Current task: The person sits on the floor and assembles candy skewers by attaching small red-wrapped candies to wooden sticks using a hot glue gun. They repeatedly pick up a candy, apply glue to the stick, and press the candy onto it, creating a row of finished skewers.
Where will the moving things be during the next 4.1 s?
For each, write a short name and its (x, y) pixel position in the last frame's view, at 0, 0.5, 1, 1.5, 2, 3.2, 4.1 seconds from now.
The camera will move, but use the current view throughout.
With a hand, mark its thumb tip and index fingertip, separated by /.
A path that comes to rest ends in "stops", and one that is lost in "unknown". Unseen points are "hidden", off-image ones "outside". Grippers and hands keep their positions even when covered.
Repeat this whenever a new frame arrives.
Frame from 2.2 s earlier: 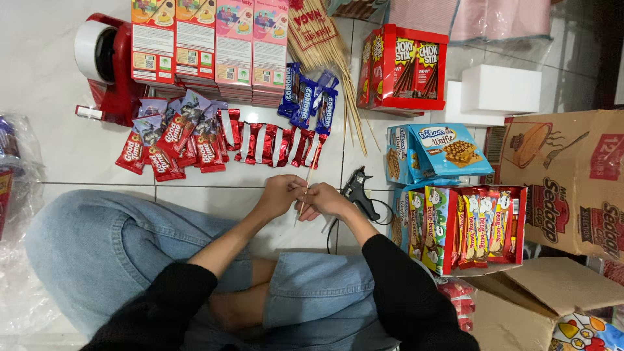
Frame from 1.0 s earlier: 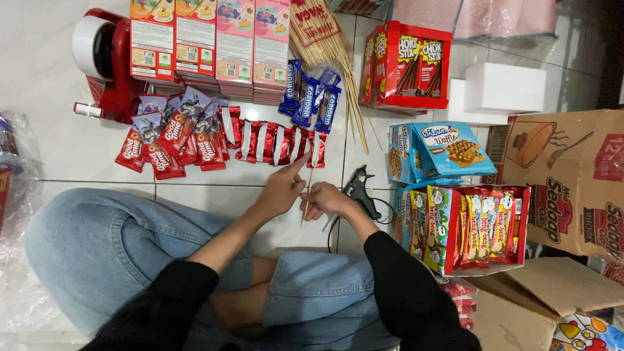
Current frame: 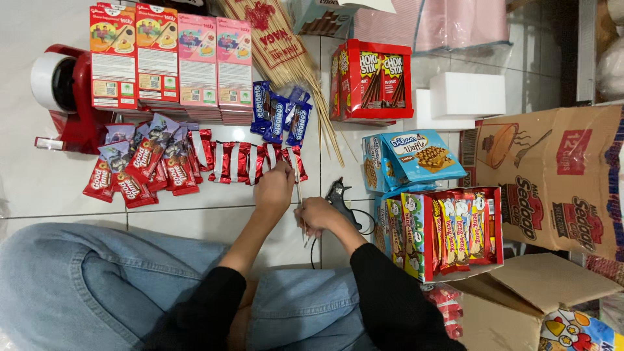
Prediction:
small red-wrapped candy: (295, 163) (295, 163) (295, 163) (295, 163) (296, 164) (287, 181) (286, 178)
wooden skewer: (298, 195) (298, 196) (298, 196) (297, 197) (294, 198) (252, 196) (251, 194)
left hand: (294, 173)/(289, 176) (293, 169)/(289, 177) (291, 170)/(288, 172) (292, 176)/(292, 166) (299, 184)/(290, 164) (281, 189)/(284, 179) (280, 189)/(281, 187)
right hand: (295, 213)/(300, 225) (293, 213)/(298, 223) (300, 218)/(301, 224) (294, 215)/(295, 228) (290, 219)/(301, 226) (298, 181)/(296, 174) (299, 180)/(302, 182)

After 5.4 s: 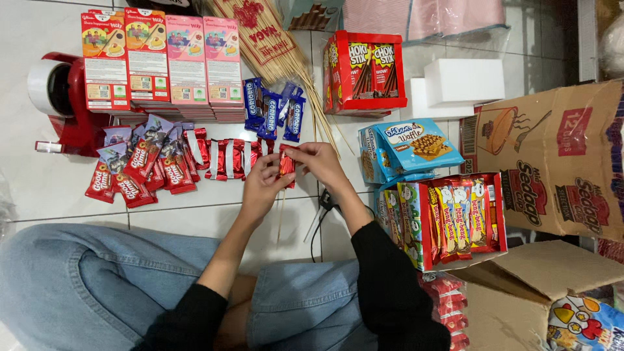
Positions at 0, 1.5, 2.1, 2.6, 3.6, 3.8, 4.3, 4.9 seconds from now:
black hot glue gun: (327, 200) (327, 200) (327, 200) (327, 200) (334, 181) (337, 177) (296, 169) (296, 167)
wooden skewer: hidden hidden hidden (312, 159) (245, 216) (250, 212) (266, 206) (266, 204)
left hand: (294, 175)/(279, 156) (292, 186)/(277, 164) (255, 172)/(255, 163) (261, 169)/(259, 156) (247, 219)/(250, 201) (252, 218)/(258, 201) (264, 216)/(272, 199) (267, 213)/(275, 198)
right hand: (284, 151)/(289, 153) (289, 156)/(293, 145) (331, 147)/(332, 141) (309, 186)/(318, 184) (348, 195)/(351, 179) (342, 188)/(347, 200) (305, 183)/(313, 197) (304, 182)/(312, 195)

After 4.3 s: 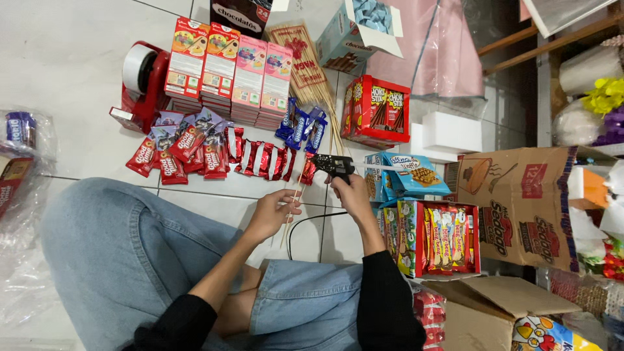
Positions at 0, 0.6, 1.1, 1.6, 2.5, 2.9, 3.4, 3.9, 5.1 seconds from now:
black hot glue gun: (334, 166) (334, 164) (334, 164) (329, 172) (324, 171) (332, 174) (334, 202) (340, 197) (340, 197)
left hand: (292, 205)/(300, 193) (293, 204)/(301, 194) (293, 204)/(301, 194) (292, 201)/(298, 189) (292, 200)/(298, 188) (291, 200)/(296, 188) (291, 200)/(292, 190) (289, 199)/(290, 191) (284, 197)/(285, 191)
right hand: (332, 183)/(337, 195) (332, 181)/(337, 193) (332, 181)/(335, 192) (330, 190)/(337, 199) (326, 189)/(332, 199) (332, 191)/(338, 194) (331, 211)/(348, 187) (283, 215)/(284, 224) (280, 212)/(281, 221)

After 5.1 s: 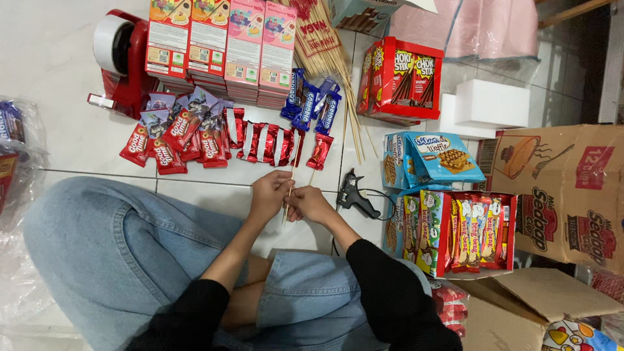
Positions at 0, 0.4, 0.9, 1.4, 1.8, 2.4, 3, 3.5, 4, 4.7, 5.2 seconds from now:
small red-wrapped candy: (297, 148) (297, 148) (303, 150) (301, 153) (298, 156) (294, 167) stops
wooden skewer: (292, 179) (291, 180) (292, 180) (284, 175) (271, 177) (257, 185) (258, 182) stops
left hand: (291, 182)/(292, 176) (291, 164)/(290, 149) (301, 171)/(293, 150) (298, 165)/(290, 150) (288, 168)/(289, 154) (285, 178)/(289, 163) (280, 180)/(281, 159) (277, 174)/(282, 160) (281, 170)/(283, 161) (280, 168)/(281, 162) (281, 170)/(279, 169)
right hand: (286, 199)/(288, 209) (286, 200)/(288, 209) (293, 212)/(301, 220) (320, 151)/(306, 133) (309, 154)/(299, 138) (302, 173)/(299, 157) (300, 164)/(296, 158) (298, 165)/(296, 160) (300, 164)/(296, 159) (299, 168)/(296, 162) (299, 169)/(302, 167)

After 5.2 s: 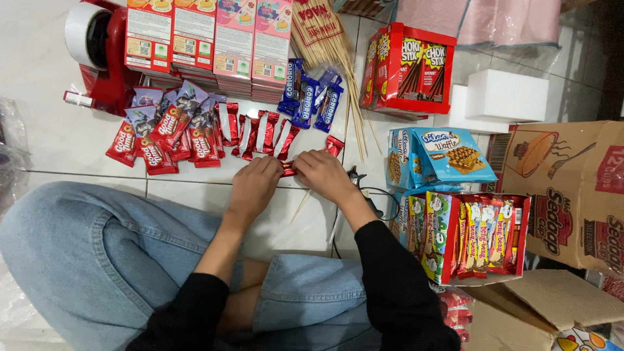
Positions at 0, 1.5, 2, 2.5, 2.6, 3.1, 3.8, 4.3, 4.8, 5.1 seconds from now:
small red-wrapped candy: (332, 147) (332, 147) (332, 147) (332, 147) (332, 147) (332, 147) (326, 163) (336, 145) stops
wooden skewer: (252, 181) (254, 183) (251, 182) (253, 183) (253, 183) (255, 186) (261, 188) stops
left hand: (278, 171)/(277, 171) (280, 180)/(283, 174) (277, 173)/(280, 161) (281, 172)/(282, 164) (282, 172)/(283, 165) (282, 173)/(281, 165) (288, 174)/(282, 166) (287, 173)/(280, 167) (287, 174)/(293, 158) (286, 173)/(295, 161)
right hand: (298, 170)/(300, 168) (294, 176)/(295, 176) (292, 178)/(294, 178) (306, 182)/(295, 178) (312, 170)/(301, 162) (299, 163)/(297, 158) (318, 151)/(318, 147) (303, 162)/(305, 157) (306, 160)/(313, 163) (303, 160)/(310, 166)

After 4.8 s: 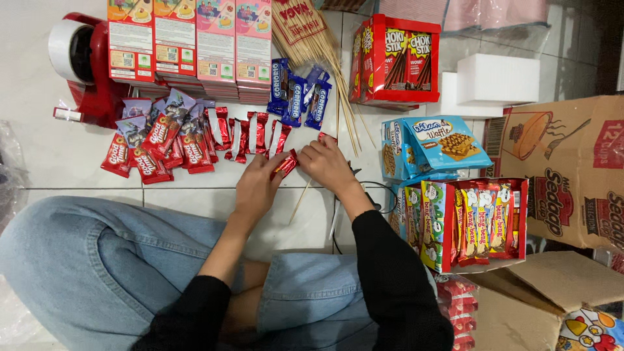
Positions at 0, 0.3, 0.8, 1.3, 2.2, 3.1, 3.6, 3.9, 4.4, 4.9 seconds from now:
black hot glue gun: (363, 193) (363, 193) (363, 193) (363, 193) (363, 193) (363, 193) (363, 193) (363, 193) (346, 175) (351, 147)
small red-wrapped candy: (327, 140) (327, 140) (327, 140) (321, 151) stops
small red-wrapped candy: (286, 164) (287, 164) (289, 163) (294, 160) (302, 147) stops
wooden skewer: (255, 191) (253, 191) (257, 190) (264, 188) (294, 186) (294, 186) (294, 186) (294, 186) (294, 186) hidden
wooden skewer: hidden hidden hidden hidden hidden (352, 122) (307, 154) (267, 182) (279, 181) (293, 178)
left hand: (280, 172)/(285, 155) (279, 171)/(288, 158) (280, 171)/(288, 158) (288, 170)/(284, 156) (272, 151)/(270, 135) (287, 166)/(277, 159) (292, 208)/(280, 177) (278, 188)/(277, 175) (281, 186)/(281, 177) (292, 192)/(292, 183)
right hand: (298, 156)/(305, 160) (295, 157)/(302, 162) (298, 158)/(304, 163) (328, 145)/(332, 140) (358, 194)/(361, 189) (362, 139)/(363, 140) (318, 212)/(313, 208) (276, 213)/(279, 208) (354, 194)/(363, 173) (341, 163)/(353, 185)

